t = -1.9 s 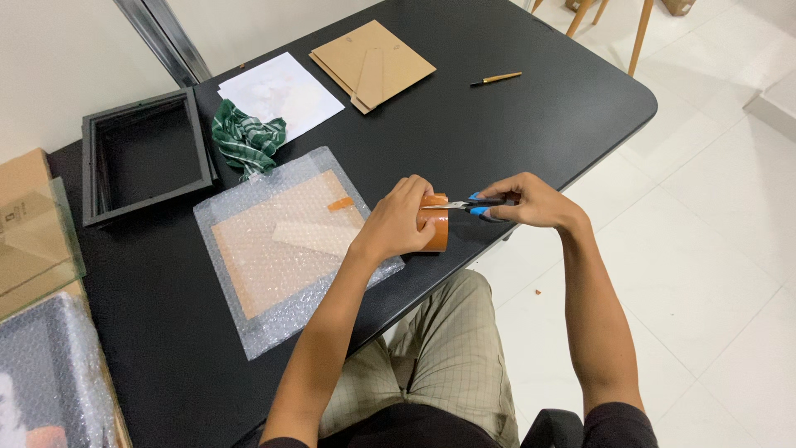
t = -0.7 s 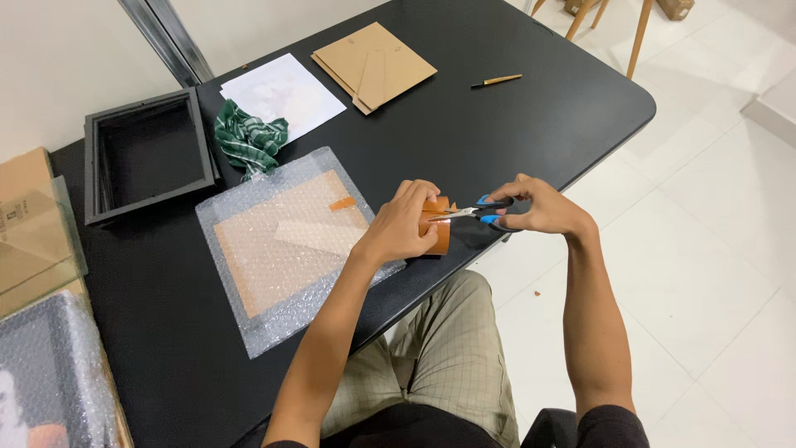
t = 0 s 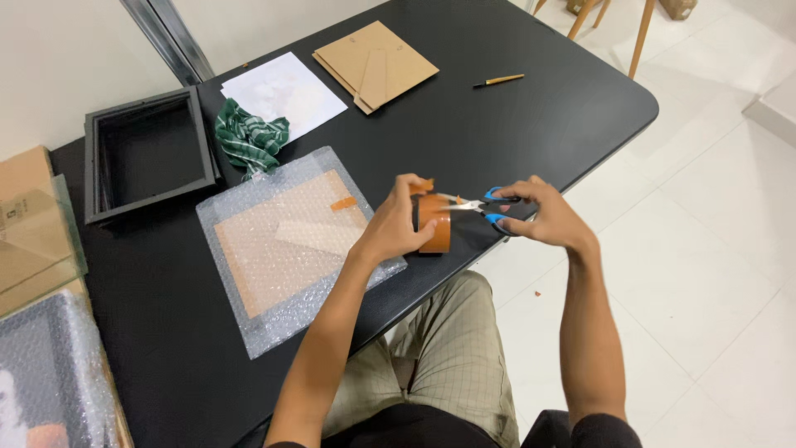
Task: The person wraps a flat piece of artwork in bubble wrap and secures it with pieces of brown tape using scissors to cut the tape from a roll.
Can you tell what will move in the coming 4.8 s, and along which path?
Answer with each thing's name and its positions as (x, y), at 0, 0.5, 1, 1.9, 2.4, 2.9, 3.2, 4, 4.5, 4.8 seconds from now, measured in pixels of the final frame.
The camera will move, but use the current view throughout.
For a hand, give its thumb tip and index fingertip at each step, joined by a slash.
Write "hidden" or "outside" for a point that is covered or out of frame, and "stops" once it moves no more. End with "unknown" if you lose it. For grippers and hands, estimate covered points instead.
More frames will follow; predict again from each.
brown tape roll: (433, 224) (413, 195) (437, 182) (426, 198) (423, 198) (420, 195) (418, 202) (422, 188) stops
blue-handled scissors: (483, 207) (431, 185) (415, 189) (432, 195) (423, 197) (406, 194) (423, 190) (432, 173) stops
small brown tape strip: (423, 185) (364, 163) (356, 167) (410, 161) (383, 176) (361, 178) (355, 184) (359, 181) (368, 181) (375, 182)
left hand: (436, 224)/(423, 185) (397, 178)/(363, 164) (386, 182)/(354, 168) (409, 180)/(409, 161) (394, 188)/(383, 178) (367, 180)/(362, 179) (376, 195)/(356, 188) (377, 209)/(357, 184) (385, 213)/(365, 185) (390, 213)/(372, 186)
right hand: (499, 226)/(490, 198) (433, 208)/(443, 189) (432, 207)/(435, 188) (441, 210)/(444, 191) (440, 215)/(439, 198) (414, 218)/(426, 192) (441, 204)/(448, 186) (386, 197)/(388, 193) (425, 172)/(419, 167) (439, 185)/(432, 172)

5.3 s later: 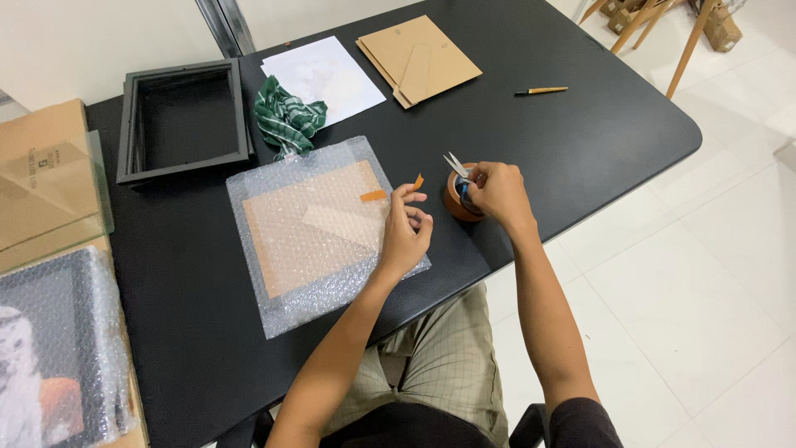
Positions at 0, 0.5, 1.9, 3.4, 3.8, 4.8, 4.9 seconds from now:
brown tape roll: (465, 197) (465, 197) (465, 197) (464, 199) (470, 196) (288, 190) (267, 193)
blue-handled scissors: (464, 178) (466, 179) (464, 181) (462, 182) (465, 181) (455, 192) (455, 192)
small brown tape strip: (418, 183) (418, 181) (390, 244) hidden (388, 244) stops
left hand: (427, 218)/(414, 187) (427, 218)/(414, 186) (372, 259)/(380, 245) (431, 243)/(426, 218) (458, 217)/(455, 194) (311, 216)/(313, 209) (285, 220)/(254, 198)
right hand: (471, 186)/(470, 180) (472, 193)/(474, 187) (398, 241)/(399, 235) (475, 195)/(485, 190) (480, 200)/(487, 189) (340, 181)/(333, 166) (318, 176)/(309, 166)

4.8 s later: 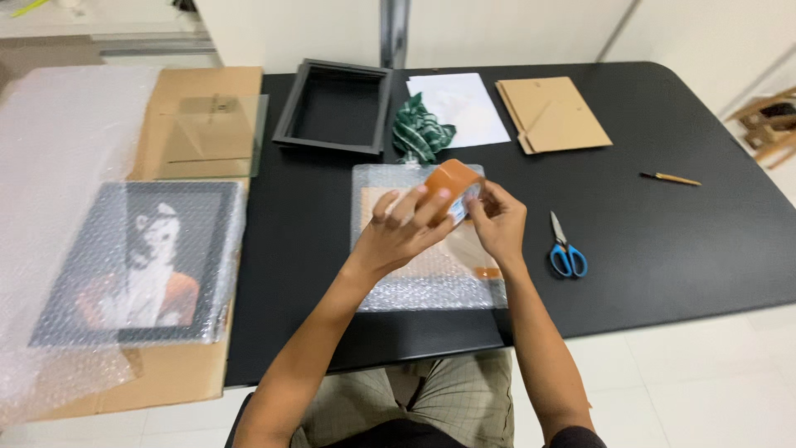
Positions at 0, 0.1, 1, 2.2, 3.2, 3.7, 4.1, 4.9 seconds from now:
brown tape roll: (450, 192) (440, 189) (382, 185) (374, 186) (380, 189) (382, 191) (391, 197) (414, 206)
left hand: (443, 221)/(450, 215) (423, 216)/(412, 189) (390, 216)/(376, 198) (389, 214)/(378, 207) (391, 218)/(379, 205) (395, 218)/(382, 207) (403, 224)/(386, 204) (416, 233)/(389, 199)
right hand: (469, 200)/(468, 184) (452, 189)/(450, 178) (397, 200)/(402, 181) (399, 202)/(405, 192) (411, 201)/(408, 190) (414, 205)/(415, 204) (412, 197)/(416, 202) (429, 200)/(427, 205)

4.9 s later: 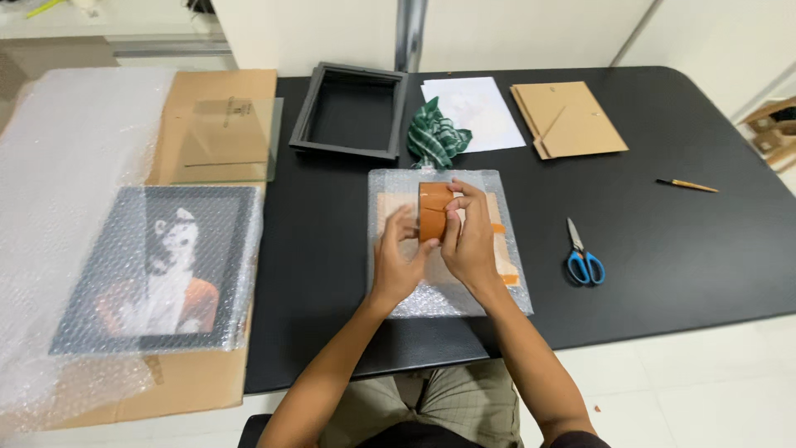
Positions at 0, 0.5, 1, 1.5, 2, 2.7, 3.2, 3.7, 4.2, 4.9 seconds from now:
brown tape roll: (437, 213) (536, 245) (565, 272) (566, 275) (565, 272) (565, 274) (564, 274) (564, 276) (565, 277) (551, 259)
blue-handled scissors: (581, 254) (581, 254) (581, 254) (585, 257) (625, 269) (608, 276) (611, 273) (611, 275) (617, 278) (591, 280)
small brown tape strip: hidden hidden hidden hidden hidden hidden hidden hidden (596, 241) (546, 196)
left hand: (438, 240)/(411, 206) (541, 228)/(537, 231) (584, 251)/(579, 251) (575, 247)/(570, 253) (566, 282)/(577, 251) (563, 287)/(578, 251) (562, 289)/(576, 253) (562, 289)/(578, 254) (563, 293)/(587, 239) (548, 257)/(533, 200)
right hand: (453, 207)/(451, 212) (557, 237)/(556, 240) (595, 257)/(591, 257) (602, 273)/(605, 271) (639, 296)/(639, 279) (625, 300)/(615, 272) (629, 291)/(613, 268) (627, 294)/(615, 278) (632, 297)/(636, 283) (553, 271)/(565, 263)

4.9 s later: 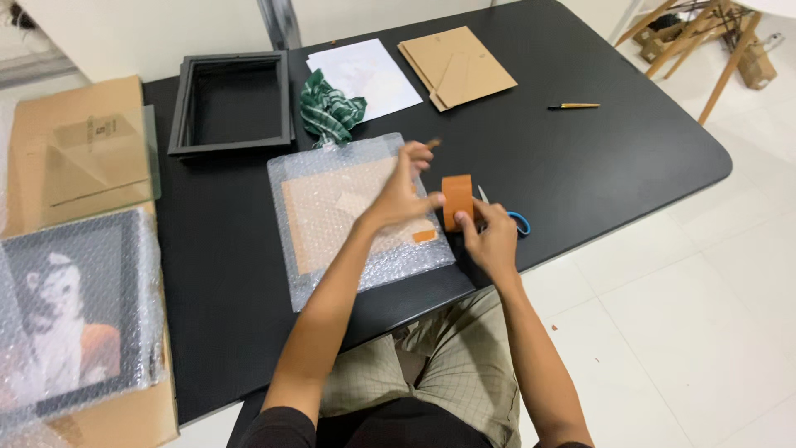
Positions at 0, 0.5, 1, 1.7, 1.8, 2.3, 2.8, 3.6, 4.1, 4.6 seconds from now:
brown tape roll: (458, 203) (484, 178) stops
bubble-wrapped frame with cardboard back: (358, 218) (358, 218) (358, 218) (358, 218) (358, 218) (358, 218) (358, 218) (357, 213) (337, 217) (330, 209)
small brown tape strip: (424, 235) (424, 235) (424, 235) (424, 235) (424, 235) (424, 235) (424, 235) (423, 234) (404, 241) (400, 242)
small brown tape strip: (432, 144) (389, 165) (393, 132) (386, 152) (386, 152) (388, 152) (390, 153) (388, 153) (369, 152) (371, 139)
left hand: (447, 201)/(423, 151) (375, 185)/(382, 163) (370, 194)/(356, 156) (390, 197)/(373, 176) (390, 198)/(373, 176) (387, 177)/(381, 153) (393, 172)/(384, 154) (278, 211)/(266, 211) (258, 223)/(252, 221) (250, 221)/(245, 202)
right hand: (458, 214)/(469, 203) (412, 168)/(422, 149) (404, 130)/(401, 130) (395, 150)/(393, 147) (397, 150)/(394, 146) (399, 152)/(396, 149) (401, 150)/(403, 144) (409, 172)/(419, 177) (392, 185)/(395, 186) (386, 179)/(386, 178)

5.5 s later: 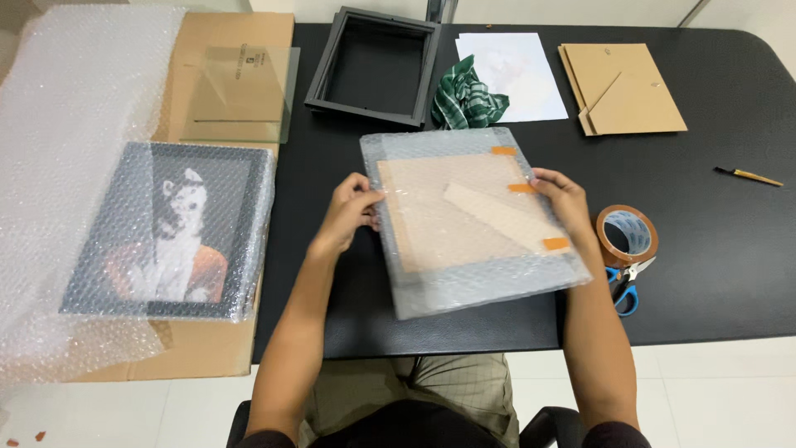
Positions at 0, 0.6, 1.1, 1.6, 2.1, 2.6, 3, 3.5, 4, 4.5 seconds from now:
bubble-wrapped frame with cardboard back: (468, 218) (428, 221) (424, 231) (425, 232) (426, 230) (427, 235) (432, 234) (432, 234) (427, 232) (426, 227)
small brown tape strip: (556, 244) (494, 271) stops
small brown tape strip: (504, 151) (485, 166) (476, 173) (476, 174) (475, 175) (475, 176) (479, 176) hidden hidden hidden
left hand: (382, 194)/(369, 191) (352, 202)/(349, 194) (353, 210)/(343, 182) (414, 189)/(406, 158) (440, 206)/(438, 174) (417, 196)/(402, 163) (504, 217)/(494, 192) (425, 154)/(428, 140) (409, 158)/(409, 152) (413, 159)/(411, 153)
right hand: (535, 182)/(535, 171) (500, 203)/(509, 192) (497, 210)/(509, 193) (448, 178)/(452, 152) (437, 193)/(436, 166) (479, 187)/(484, 167) (507, 222)/(502, 209) (454, 157)/(453, 159) (433, 161)/(433, 158) (426, 160)/(429, 157)

